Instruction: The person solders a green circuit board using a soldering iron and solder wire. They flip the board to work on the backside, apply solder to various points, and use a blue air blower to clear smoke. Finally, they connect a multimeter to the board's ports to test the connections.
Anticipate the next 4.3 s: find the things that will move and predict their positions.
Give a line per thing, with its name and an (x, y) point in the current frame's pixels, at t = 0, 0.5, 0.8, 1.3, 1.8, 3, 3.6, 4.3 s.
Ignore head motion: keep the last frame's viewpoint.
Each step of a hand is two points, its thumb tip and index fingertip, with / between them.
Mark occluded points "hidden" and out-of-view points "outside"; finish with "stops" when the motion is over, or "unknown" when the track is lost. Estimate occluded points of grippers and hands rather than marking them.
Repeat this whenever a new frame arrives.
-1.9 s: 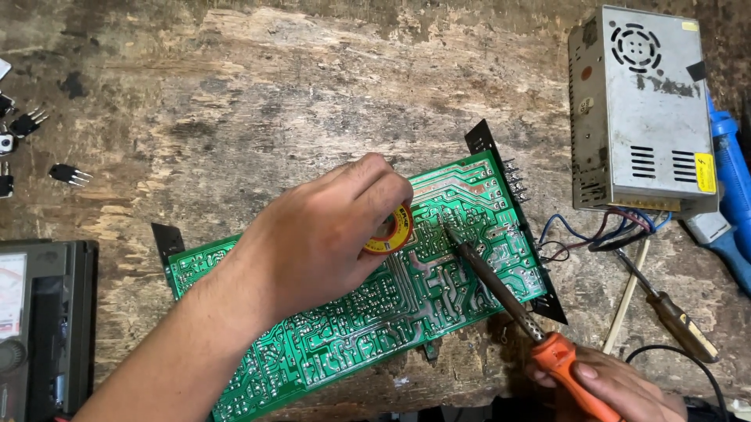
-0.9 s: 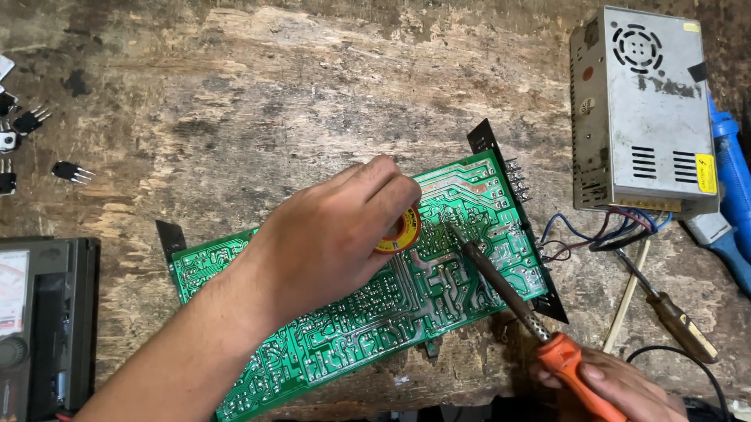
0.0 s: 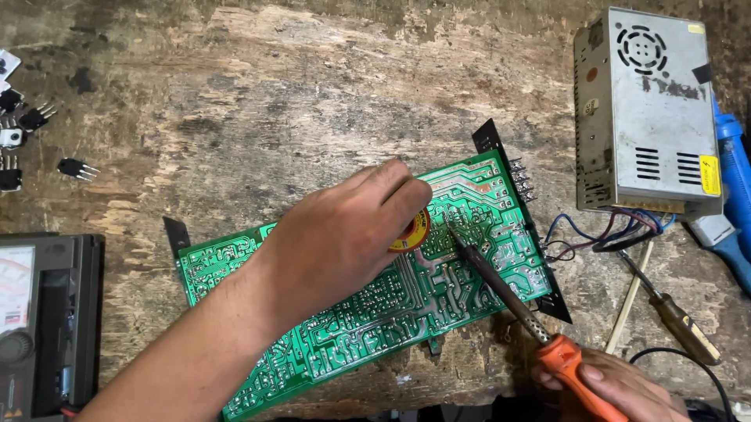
orange-handled soldering iron: (557, 353) (554, 352) (553, 351) (556, 351) (570, 353) hidden (631, 336) (596, 336)
red and yellow solder wire spool: (408, 229) (412, 229) (418, 233) (425, 236) (404, 215) (159, 96) (176, 92) (175, 90)
left hand: (395, 238)/(412, 209) (394, 238)/(414, 211) (386, 238)/(421, 215) (391, 231)/(426, 213) (384, 225)/(414, 182) (201, 107)/(155, 96) (210, 97)/(173, 91) (217, 98)/(164, 88)
right hand: outside/(585, 360) (572, 417)/(581, 364) (576, 410)/(577, 364) (580, 421)/(583, 366) (600, 378)/(570, 365) unknown

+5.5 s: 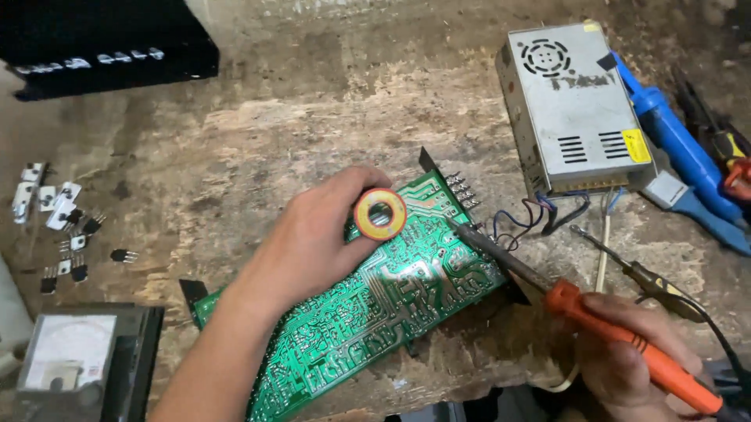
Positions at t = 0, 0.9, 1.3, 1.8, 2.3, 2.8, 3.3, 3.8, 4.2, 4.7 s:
orange-handled soldering iron: (562, 298) (528, 305) (530, 306) (529, 305) (528, 304) (523, 306) (540, 309) (548, 306) (549, 310) (543, 308)
red and yellow solder wire spool: (379, 215) (384, 224) (383, 224) (381, 224) (380, 221) (384, 222) (384, 214) (390, 214) (389, 213) (402, 223)
left hand: (381, 233)/(387, 192) (376, 239)/(385, 204) (371, 240)/(384, 206) (378, 242)/(384, 206) (378, 240)/(383, 201) (381, 243)/(385, 201) (382, 230)/(386, 192) (388, 230)/(392, 185) (389, 230)/(391, 188) (397, 244)/(404, 193)
right hand: (621, 340)/(593, 309) (578, 346)/(559, 311) (582, 353)/(564, 312) (577, 346)/(561, 312) (573, 345)/(562, 312) (568, 350)/(556, 313) (592, 357)/(573, 318) (606, 351)/(587, 311) (610, 352)/(590, 315) (600, 352)/(582, 315)

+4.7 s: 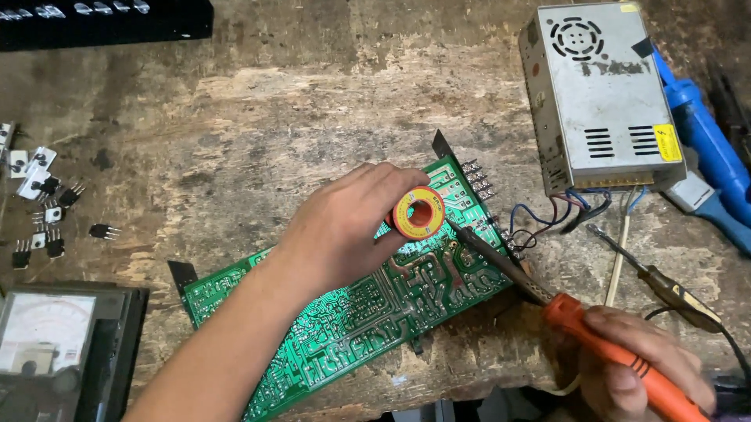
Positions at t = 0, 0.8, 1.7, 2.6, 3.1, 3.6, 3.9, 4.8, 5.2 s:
red and yellow solder wire spool: (418, 213) (427, 215) (418, 202) (421, 208) (418, 198) stops
left hand: (409, 236)/(422, 181) (418, 232)/(427, 184) (411, 225)/(420, 168) (413, 225)/(420, 176) (411, 221)/(420, 166) stops
right hand: (626, 365)/(603, 322) (616, 362)/(599, 325) (623, 368)/(603, 325) (593, 355)/(588, 321) (602, 359)/(590, 324) (596, 353)/(589, 320) (596, 353)/(589, 319) (607, 356)/(596, 320) (599, 349)/(588, 318)

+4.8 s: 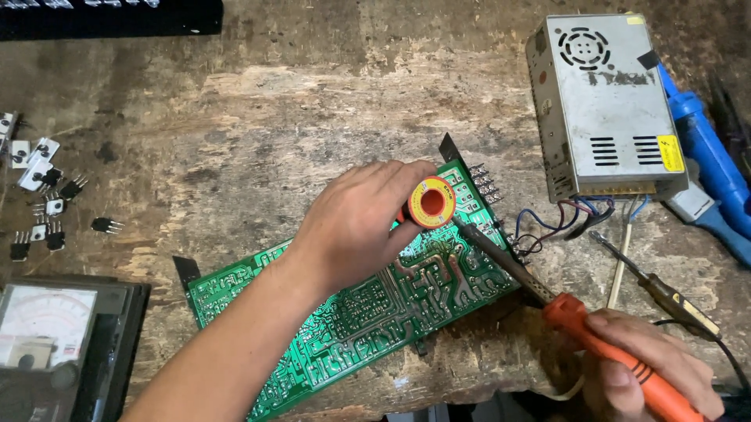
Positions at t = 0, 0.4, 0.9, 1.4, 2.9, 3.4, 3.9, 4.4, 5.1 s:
orange-handled soldering iron: (563, 312) (556, 311) (561, 314) (558, 310) (562, 312) (563, 311) outside outside outside
red and yellow solder wire spool: (431, 203) (432, 202) (433, 202) (433, 201) (433, 195) (428, 189) (286, 129) (285, 138) (283, 138)
blue desoldering pump with yellow plunger: (695, 123) (695, 123) (695, 123) (695, 123) (695, 123) (695, 123) (695, 123) (711, 103) outside
left hand: (423, 221)/(432, 170) (421, 223)/(432, 170) (420, 224)/(433, 168) (421, 223)/(433, 167) (425, 218)/(434, 167) (425, 213)/(434, 153) (338, 139)/(297, 113) (374, 205)/(274, 84) outside
right hand: (614, 359)/(601, 325) (606, 353)/(593, 322) (612, 357)/(598, 323) (611, 350)/(595, 317) (616, 350)/(597, 321) (617, 350)/(602, 321) outside outside outside

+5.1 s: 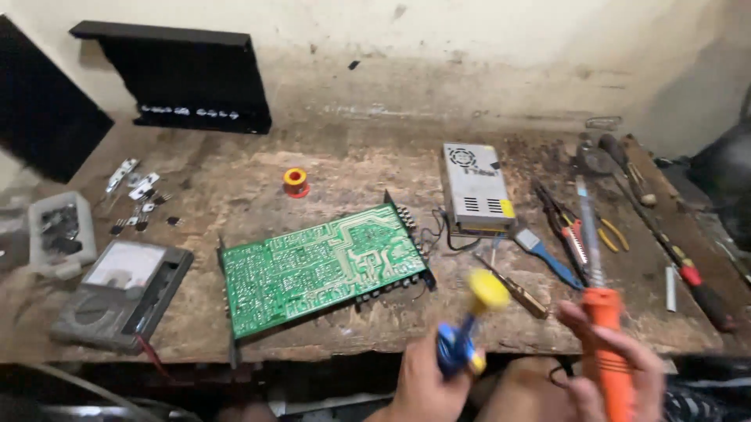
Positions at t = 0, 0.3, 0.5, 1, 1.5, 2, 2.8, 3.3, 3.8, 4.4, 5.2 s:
orange-handled soldering iron: (601, 305) (535, 316) (499, 314) (491, 233) (430, 247) (427, 250) (429, 251) (476, 222) (586, 220) (451, 211) (442, 223)
red and yellow solder wire spool: (296, 183) (296, 183) (296, 183) (296, 183) (296, 183) (296, 183) (296, 183) (296, 183) (326, 199) (376, 224) (355, 191)
blue desoldering pump with yellow plunger: (460, 340) (454, 415) (488, 420) (393, 279) (313, 154) (317, 160) (321, 165) (379, 193) (543, 213) stops
left hand: (479, 356)/(471, 344) (446, 421)/(440, 413) (479, 421)/(466, 415) (404, 297)/(403, 269) (300, 129)/(313, 131) (300, 135)/(317, 137) (314, 139)/(325, 142) (357, 162)/(386, 162) (337, 164)/(303, 157) (403, 225)/(398, 225) (363, 192)/(355, 178)
right hand: (570, 370)/(593, 331) (573, 398)/(549, 348) (526, 395)/(511, 346) (518, 265)/(508, 235) (449, 256)/(442, 246) (447, 260)/(441, 249) (450, 260)/(443, 251) (466, 269)/(473, 240) (564, 243)/(575, 223) (434, 247)/(443, 225) (440, 253)/(447, 235)

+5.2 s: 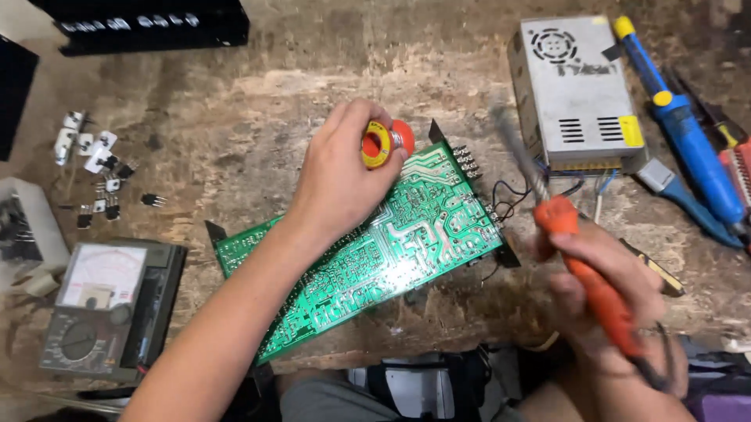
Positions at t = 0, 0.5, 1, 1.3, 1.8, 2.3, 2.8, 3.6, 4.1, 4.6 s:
orange-handled soldering iron: (556, 217) (540, 246) (521, 245) (517, 244) (520, 242) (518, 242) (522, 244) (593, 259) outside outside
red and yellow solder wire spool: (385, 143) (408, 174) (410, 180) (408, 180) (409, 178) (411, 179) (409, 177) (390, 152) (198, 141) (199, 143)
left hand: (401, 155)/(385, 132) (404, 187)/(407, 152) (403, 193)/(407, 156) (405, 198)/(405, 157) (402, 187)/(408, 156) (406, 194)/(409, 156) (406, 190)/(408, 155) (398, 165)/(390, 128) (193, 97)/(166, 86) (280, 320)/(228, 300)
right hand: (555, 278)/(563, 237) (589, 270)/(574, 246) (559, 264)/(550, 250) (550, 268)/(544, 251) (554, 263)/(545, 241) (551, 268)/(543, 247) (556, 267)/(546, 245) (667, 318)/(638, 259) outside outside

